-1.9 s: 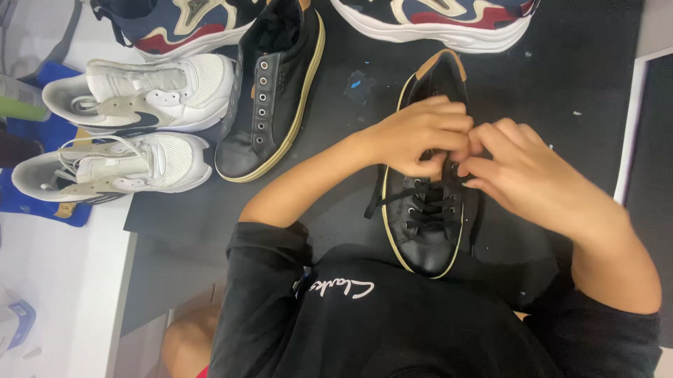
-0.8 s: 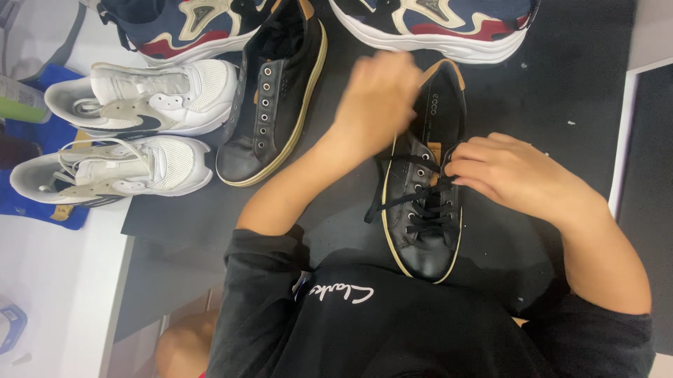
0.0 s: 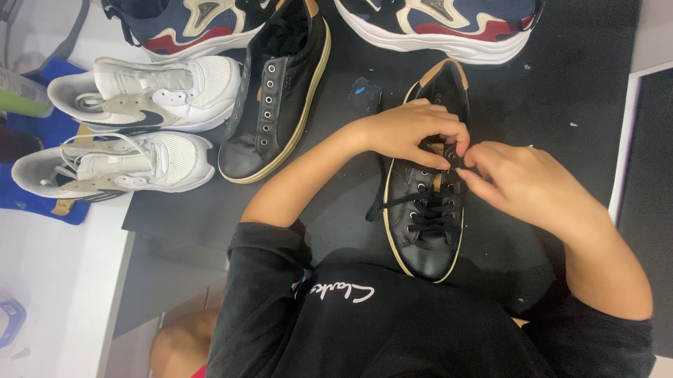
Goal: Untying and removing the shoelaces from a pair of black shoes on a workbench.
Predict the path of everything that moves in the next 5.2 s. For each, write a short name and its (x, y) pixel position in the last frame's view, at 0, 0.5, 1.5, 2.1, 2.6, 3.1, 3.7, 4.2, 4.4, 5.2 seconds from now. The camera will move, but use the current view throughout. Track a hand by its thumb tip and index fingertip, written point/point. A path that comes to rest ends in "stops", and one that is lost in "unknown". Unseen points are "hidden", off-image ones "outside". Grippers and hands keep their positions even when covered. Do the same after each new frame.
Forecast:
black shoelace: (430, 207) (434, 200) (431, 201) (437, 192) (428, 204) (437, 195) (425, 210) stops
left hand: (444, 172)/(456, 155) (447, 169)/(454, 154) (449, 168)/(448, 153) (447, 166)/(450, 154) (449, 153)/(448, 150) (446, 150)/(452, 143) (411, 173)/(427, 140) (408, 190)/(427, 147) (423, 190)/(422, 146) (404, 163)/(424, 150)
right hand: (461, 178)/(474, 169) (485, 196)/(492, 190) (468, 183)/(482, 154) (536, 174)/(551, 165) (449, 180)/(458, 165) (552, 143)/(566, 130) (453, 188)/(446, 166) (446, 197)/(456, 177) (439, 204)/(441, 187) (418, 201)/(431, 198)

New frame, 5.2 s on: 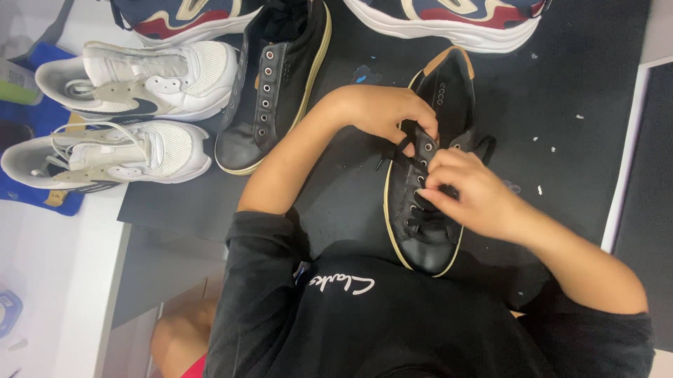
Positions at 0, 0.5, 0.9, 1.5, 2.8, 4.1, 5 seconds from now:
black leather sneaker with tan heel: (430, 166) (442, 165) (437, 168) (437, 169) (436, 169) (447, 175) (446, 169)
black shoelace: (426, 205) (434, 211) (433, 196) (433, 196) (434, 198) (453, 203) (452, 174)
left hand: (409, 156)/(429, 144) (428, 155)/(438, 143) (432, 155)/(433, 145) (433, 156)/(438, 147) (434, 157)/(435, 145) (429, 196)/(434, 189) (384, 39)/(380, 51)
right hand: (423, 196)/(436, 192) (422, 188)/(447, 185) (440, 197)/(460, 192) (444, 205)/(461, 204) (432, 205)/(439, 180) (529, 184)/(486, 143) (520, 114)/(478, 135)

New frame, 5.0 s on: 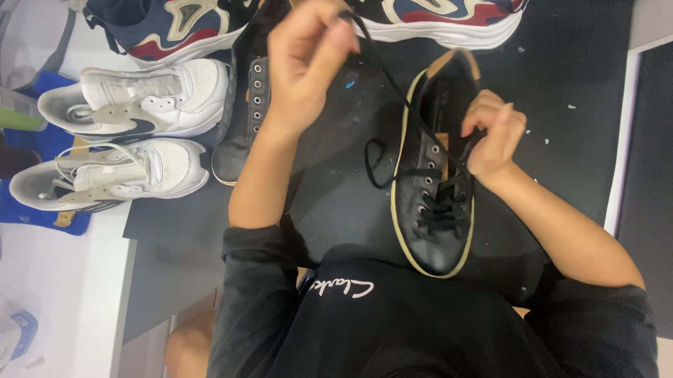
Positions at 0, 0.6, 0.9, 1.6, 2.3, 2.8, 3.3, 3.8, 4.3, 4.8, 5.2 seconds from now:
black leather sneaker with tan heel: (436, 168) (438, 154) (439, 153) (434, 155) (436, 154) (437, 153) (441, 160) stops
black shoelace: (436, 173) (417, 196) (418, 199) (418, 206) (416, 205) (421, 207) (419, 180) (425, 226) (430, 198) stops
left hand: (358, 48)/(357, 58) (447, 180)/(443, 152) (443, 181)/(441, 163) (443, 192)/(429, 175) (450, 187)/(442, 148) (446, 166)/(441, 168) (460, 246)/(465, 232) (460, 220)/(449, 213) (450, 155)/(440, 131) (470, 186)/(489, 174) (451, 169)/(466, 160)
right hand: (503, 109)/(466, 132) (471, 115)/(471, 123) (469, 114)/(472, 123) (457, 117)/(469, 124) (455, 116)/(464, 120) (456, 114)/(465, 119) (459, 115)/(469, 122) (458, 117)/(468, 123) (457, 123)/(470, 125) (457, 119)/(468, 123) (453, 126)/(464, 122)

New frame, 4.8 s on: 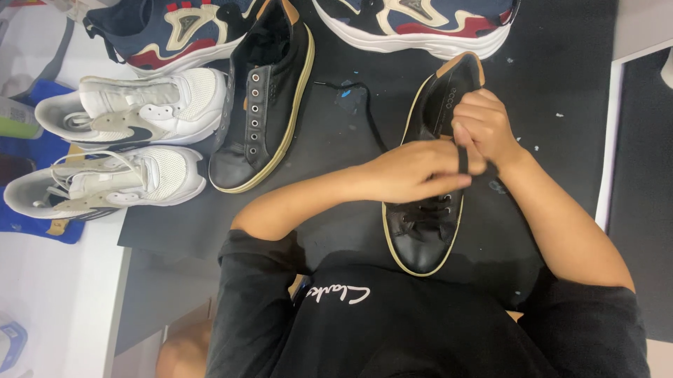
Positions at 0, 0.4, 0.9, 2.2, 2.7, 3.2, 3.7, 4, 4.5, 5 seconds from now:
black shoelace: (429, 208) (428, 203) (425, 218) (417, 206) (416, 203) (413, 202) stops
left hand: (466, 191)/(484, 180) (447, 176)/(461, 167) (458, 193)/(454, 190) (446, 139)/(441, 132) (431, 145)/(416, 134) (427, 144)/(413, 132) (417, 142)/(407, 130) stops
right hand: (452, 127)/(463, 131) (448, 134)/(459, 130) (452, 123)/(462, 131) (441, 118)/(456, 133) (439, 185)/(470, 173) (442, 182)/(448, 176) (456, 168)/(470, 163) (461, 179)/(487, 170) (507, 232)/(524, 221) (459, 212)/(478, 202)

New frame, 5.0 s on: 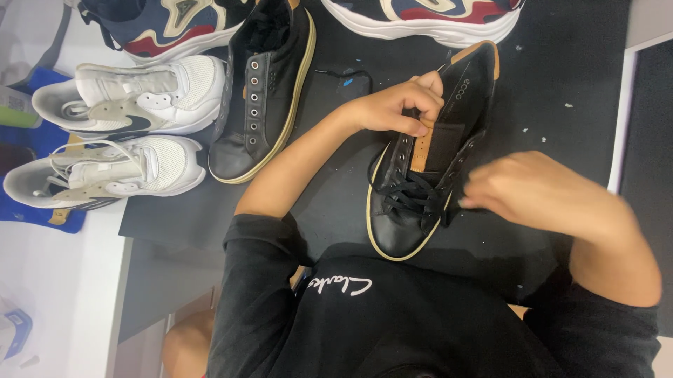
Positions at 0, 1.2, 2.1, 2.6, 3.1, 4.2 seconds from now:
black leather sneaker with tan heel: (429, 154) (432, 156) (436, 155) (433, 156) (431, 169) (433, 169)
black shoelace: (415, 195) (414, 201) (422, 196) (418, 203) (406, 187) (409, 211)
left hand: (425, 138)/(413, 125) (400, 192)/(407, 191) (401, 188)/(412, 179) (412, 184)/(415, 180) (415, 233)/(416, 227) (399, 203)/(389, 177)
right hand: (464, 208)/(484, 198) (430, 208)/(444, 194) (566, 82)/(602, 68) (451, 178)/(477, 123) (439, 174)/(454, 129) (442, 173)/(449, 131)

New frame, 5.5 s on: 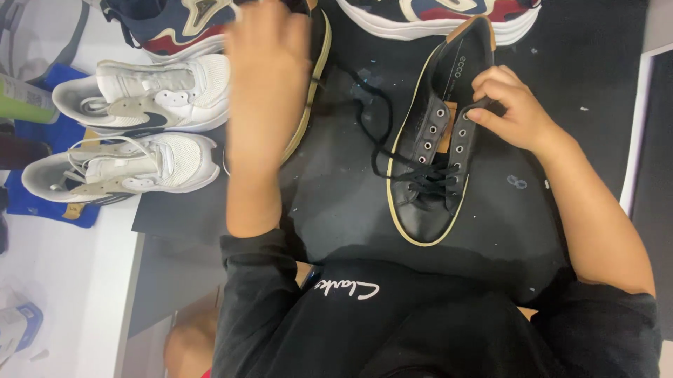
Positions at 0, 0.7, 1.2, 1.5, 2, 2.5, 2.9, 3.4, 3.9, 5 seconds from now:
black shoelace: (400, 160) (396, 157) (394, 146) (394, 148) (432, 192) (414, 161) (410, 167) (433, 198) (431, 193) (418, 194)
left hand: (303, 63)/(300, 41) (449, 169)/(446, 164) (450, 194)/(444, 179) (455, 173)/(448, 173) (454, 194)/(446, 168) (474, 232)/(475, 226) (460, 227)/(471, 224) (463, 180)/(460, 176) (461, 173)/(463, 171) (419, 139)/(459, 90)
right hand: (468, 118)/(478, 105) (471, 107)/(478, 109) (464, 107)/(476, 104) (461, 108)/(475, 103) (459, 109)/(475, 107) (458, 108)/(473, 107) (457, 107)/(472, 107) (458, 108)/(473, 106) (461, 106)/(472, 104) (446, 197)/(435, 175)

